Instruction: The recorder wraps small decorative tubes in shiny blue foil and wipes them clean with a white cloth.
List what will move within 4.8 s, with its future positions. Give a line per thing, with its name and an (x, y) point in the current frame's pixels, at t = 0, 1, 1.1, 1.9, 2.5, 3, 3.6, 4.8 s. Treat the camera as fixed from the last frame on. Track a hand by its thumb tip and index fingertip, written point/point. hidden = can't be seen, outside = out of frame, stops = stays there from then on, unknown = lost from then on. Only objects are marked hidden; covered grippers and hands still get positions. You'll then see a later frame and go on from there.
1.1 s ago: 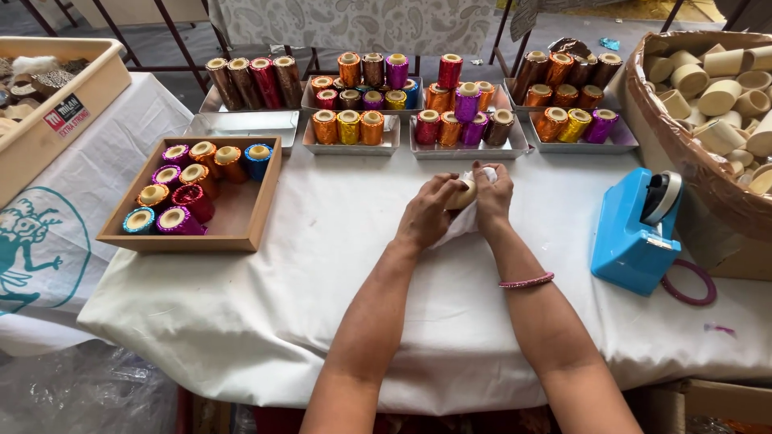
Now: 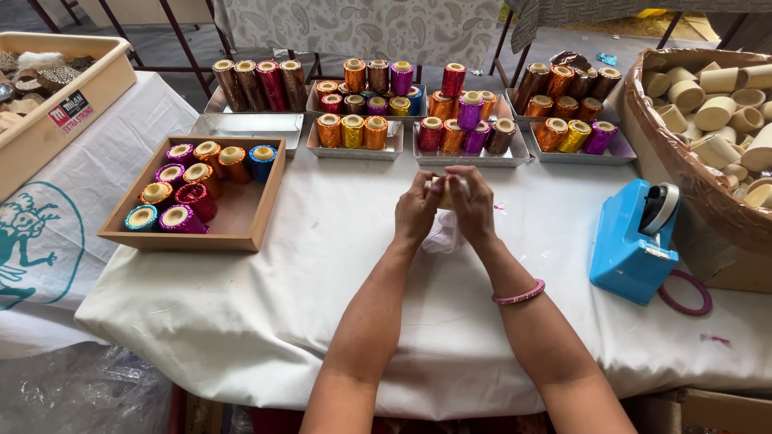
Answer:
small beige tube: (445, 192) (409, 188) (408, 187) (421, 194) (423, 182) (401, 185) (423, 190) (438, 200)
white wiping cloth: (443, 229) (440, 218) (442, 215) (439, 225) (437, 217) (431, 217) (434, 227) (440, 234)
left hand: (440, 180)/(438, 182) (390, 167)/(405, 175) (388, 166)/(404, 175) (415, 169)/(419, 180) (423, 176)/(413, 171) (375, 168)/(397, 176) (408, 169)/(412, 170) (430, 179)/(428, 183)
right hand: (451, 179)/(447, 170) (438, 199)/(439, 182) (443, 191)/(447, 172) (438, 195)/(434, 178) (444, 183)/(436, 173) (440, 200)/(440, 176) (437, 193)/(443, 180) (448, 179)/(435, 182)

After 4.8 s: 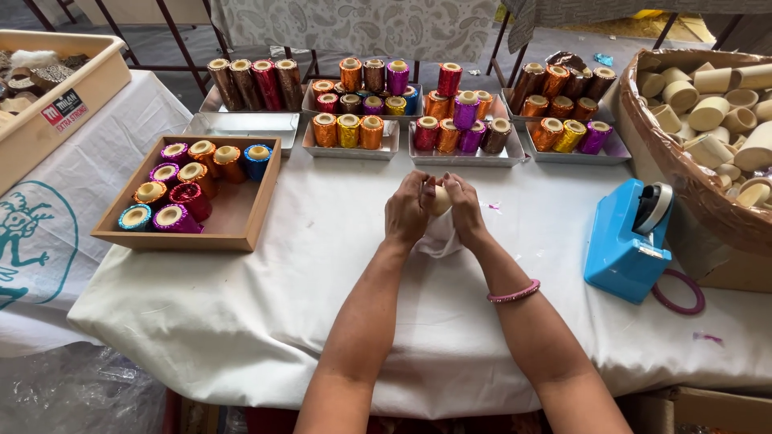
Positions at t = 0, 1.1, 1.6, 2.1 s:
small beige tube: (438, 199) (440, 195) (428, 193) (438, 183)
left hand: (430, 177)/(428, 182) (434, 180)/(427, 174) (420, 175)/(425, 179) (440, 191)/(432, 172)
right hand: (447, 177)/(435, 181) (454, 173)/(440, 178) (430, 190)/(429, 175) (452, 177)/(450, 169)

